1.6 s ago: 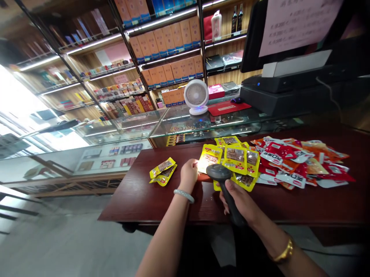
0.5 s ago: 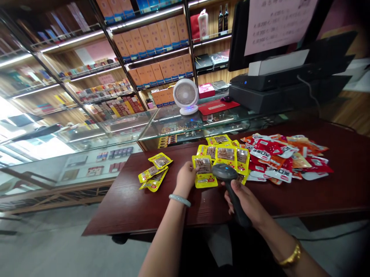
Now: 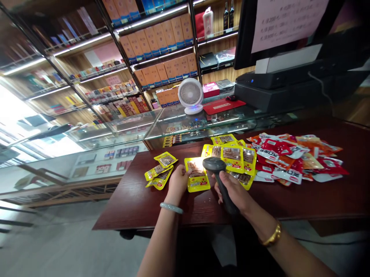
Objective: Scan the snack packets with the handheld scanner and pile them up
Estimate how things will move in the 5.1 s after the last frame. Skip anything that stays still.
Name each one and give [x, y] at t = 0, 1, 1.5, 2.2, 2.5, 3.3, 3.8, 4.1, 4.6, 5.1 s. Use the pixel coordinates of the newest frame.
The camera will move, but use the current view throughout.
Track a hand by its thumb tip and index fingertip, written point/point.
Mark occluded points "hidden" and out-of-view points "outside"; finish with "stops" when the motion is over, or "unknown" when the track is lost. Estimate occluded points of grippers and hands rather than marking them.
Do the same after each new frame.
dark handheld barcode scanner: [220, 178] [250, 177] [227, 173] [239, 181] [241, 178] [241, 180] [245, 178] [229, 174] [240, 175] [238, 180]
yellow snack packet: [195, 167] [176, 165] [176, 165] [176, 165] [176, 165] hidden hidden hidden hidden hidden
yellow snack packet: [232, 156] [221, 156] [199, 166] [168, 158] [168, 158] hidden hidden hidden hidden hidden
yellow snack packet: [213, 152] [213, 152] [213, 152] [221, 151] [214, 153] [181, 157] stops
yellow snack packet: hidden hidden hidden hidden hidden [222, 155] [218, 159] [209, 162] [183, 177] [183, 177]
left hand: [189, 171]/[186, 173] [212, 164]/[211, 166] [193, 171]/[190, 176] [207, 152]/[204, 154] [197, 152]/[195, 155] [198, 153]/[192, 150] [204, 158]/[202, 159] [197, 161]/[195, 164] [199, 154]/[191, 153] [208, 155]/[205, 156]
right hand: [221, 173]/[215, 179] [254, 173]/[243, 179] [228, 166]/[221, 173] [241, 175]/[234, 182] [243, 172]/[237, 183] [244, 175]/[238, 184] [248, 172]/[241, 181] [231, 167]/[224, 175] [243, 169]/[233, 176] [240, 174]/[234, 183]

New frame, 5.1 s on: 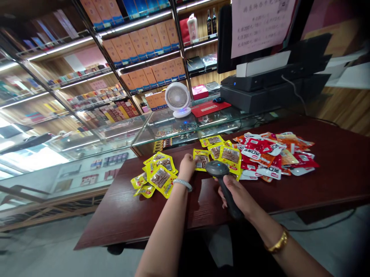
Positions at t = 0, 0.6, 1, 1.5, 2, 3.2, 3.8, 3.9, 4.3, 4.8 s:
dark handheld barcode scanner: [223, 182] [220, 185] [247, 181] [244, 180] [217, 175] [242, 178] [227, 178] [232, 177] [241, 184] [221, 191]
yellow snack packet: [201, 160] [159, 161] [157, 165] [157, 165] [157, 165] hidden hidden hidden hidden hidden
yellow snack packet: [216, 152] [216, 152] [219, 152] [211, 160] [191, 169] [162, 176] hidden hidden hidden hidden
yellow snack packet: [231, 158] [231, 158] [231, 158] [231, 158] [231, 158] [215, 168] [162, 166] [162, 176] stops
yellow snack packet: hidden hidden [217, 182] [217, 182] [217, 182] [217, 182] [217, 182] [217, 182] [209, 173] [196, 166]
left hand: [196, 158]/[193, 159] [163, 158]/[157, 156] [223, 158]/[218, 162] [203, 161]/[201, 163] [183, 171]/[180, 174] [208, 165]/[204, 166] [176, 167]/[168, 164] [197, 172]/[188, 169] [203, 170]/[200, 170] [184, 167]/[185, 167]
right hand: [223, 176]/[220, 184] [223, 179]/[218, 187] [250, 176]/[242, 184] [247, 174]/[240, 181] [220, 169]/[214, 178] [246, 173]/[237, 179] [230, 172]/[222, 178] [234, 172]/[227, 178] [245, 177]/[235, 183] [225, 186]/[220, 195]

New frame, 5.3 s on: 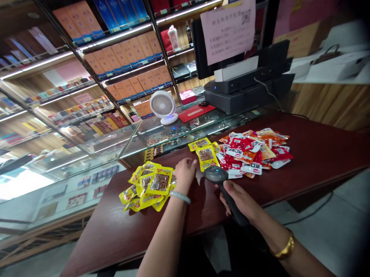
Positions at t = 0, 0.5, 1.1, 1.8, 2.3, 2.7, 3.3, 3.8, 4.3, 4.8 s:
dark handheld barcode scanner: [222, 187] [231, 169] [222, 164] [224, 159] [209, 172] [231, 173] [224, 180] [210, 186] [228, 191] [263, 185]
yellow snack packet: [207, 157] [205, 164] [169, 169] hidden hidden hidden hidden hidden hidden hidden
yellow snack packet: [199, 144] [199, 144] [199, 144] [196, 144] [177, 162] [165, 169] [165, 169] hidden hidden hidden
yellow snack packet: hidden [208, 149] [208, 149] [208, 149] [208, 149] [207, 151] [205, 159] [177, 165] [152, 173] [152, 173]
left hand: [194, 161]/[190, 161] [199, 165]/[195, 164] [169, 156]/[164, 156] [187, 146]/[187, 147] [164, 163]/[163, 164] [198, 150]/[197, 146] [202, 156]/[198, 159] [171, 165]/[170, 169] [181, 170]/[176, 165] [240, 148]/[227, 146]
right hand: [224, 181]/[220, 190] [232, 160]/[226, 169] [223, 157]/[220, 166] [224, 152]/[221, 161] [209, 166]/[209, 175] [232, 167]/[229, 177] [225, 174]/[221, 182] [211, 180]/[210, 189] [229, 186]/[226, 194] [266, 179]/[255, 184]

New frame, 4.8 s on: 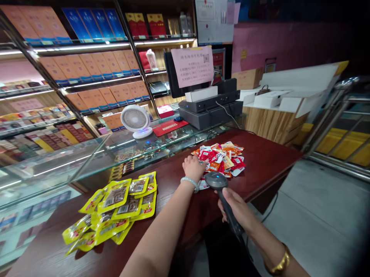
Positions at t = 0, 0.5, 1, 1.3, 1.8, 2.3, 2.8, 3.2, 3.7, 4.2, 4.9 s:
dark handheld barcode scanner: [222, 194] [214, 183] [198, 182] [205, 188] [205, 188] [202, 190] [192, 191] [208, 192] [210, 193] [210, 193] [206, 196]
red and white snack packet: [199, 158] [186, 165] [177, 170] [169, 171] stops
red and white snack packet: hidden hidden hidden hidden hidden [174, 175] [166, 181] [164, 178] [161, 187] stops
left hand: [206, 161]/[197, 160] [183, 167]/[179, 167] [173, 172]/[169, 173] [173, 172]/[169, 168] [192, 168]/[189, 170] [166, 173]/[166, 176] [159, 177]/[159, 179] [171, 177]/[171, 176] [201, 187]/[193, 185] [203, 177]/[199, 174] [189, 193]/[188, 185]
right hand: [223, 188]/[217, 194] [216, 178]/[211, 186] [199, 177]/[195, 183] [207, 182]/[200, 188] [209, 181]/[201, 187] [203, 181]/[198, 188] [193, 185]/[189, 189] [213, 187]/[204, 191] [215, 186]/[205, 190] [215, 186]/[205, 190] [210, 188]/[201, 193]

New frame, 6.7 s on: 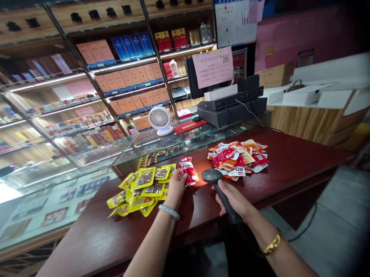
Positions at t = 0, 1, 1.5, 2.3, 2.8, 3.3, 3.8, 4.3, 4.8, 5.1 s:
dark handheld barcode scanner: [218, 188] [257, 182] [242, 188] [235, 194] [252, 184] [235, 181] [227, 184] [243, 184] [231, 176] [234, 178]
orange snack packet: hidden [231, 162] [212, 175] [193, 170] stops
red and white snack packet: hidden hidden hidden [218, 157] [218, 155] [210, 161] [181, 166] [176, 169] stops
red and white snack packet: hidden hidden hidden hidden hidden [223, 158] [223, 158] [221, 159] [217, 170] [196, 167]
left hand: [188, 172]/[185, 176] [230, 167]/[218, 168] [207, 183]/[198, 181] [188, 177]/[179, 170] [213, 160]/[211, 166] [207, 167]/[205, 169] [179, 166]/[175, 163] [225, 159]/[211, 160] [218, 174]/[210, 169] [197, 169]/[190, 165]
right hand: [219, 180]/[215, 189] [258, 177]/[250, 183] [242, 182]/[236, 189] [234, 191]/[233, 200] [253, 181]/[250, 192] [234, 177]/[230, 185] [226, 180]/[222, 185] [242, 179]/[240, 188] [231, 171]/[228, 179] [234, 172]/[231, 181]

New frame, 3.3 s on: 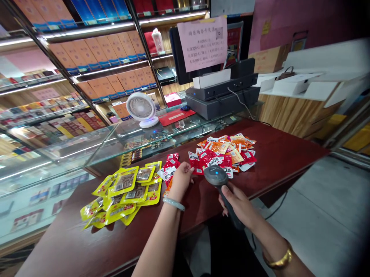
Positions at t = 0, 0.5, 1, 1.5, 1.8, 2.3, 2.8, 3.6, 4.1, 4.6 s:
dark handheld barcode scanner: [222, 189] [213, 192] [230, 191] [219, 183] [221, 186] [235, 191] [230, 188] [219, 184] [225, 186] [215, 188]
red and white snack packet: [197, 163] [165, 170] [160, 173] [160, 173] [160, 173] [160, 173] [160, 173] hidden hidden hidden
red and white snack packet: [212, 160] [212, 160] [209, 158] [204, 171] [181, 168] [177, 172] [177, 172] hidden hidden hidden
red and white snack packet: hidden hidden hidden hidden hidden [219, 161] [209, 163] [179, 167] [164, 173] [164, 173]
red and white snack packet: hidden hidden hidden hidden hidden hidden hidden [203, 159] [204, 156] [193, 161]
left hand: [193, 168]/[191, 170] [163, 169]/[158, 165] [212, 158]/[198, 158] [205, 174]/[197, 169] [183, 170]/[175, 166] [214, 170]/[211, 170] [213, 175]/[202, 171] [179, 174]/[170, 169] [203, 158]/[199, 162] [187, 165]/[187, 166]
right hand: [221, 186]/[217, 190] [213, 189]/[208, 191] [230, 188]/[226, 194] [219, 179]/[215, 185] [222, 182]/[218, 188] [237, 188]/[234, 197] [231, 184]/[227, 191] [220, 179]/[217, 187] [225, 182]/[221, 187] [217, 184]/[210, 189]

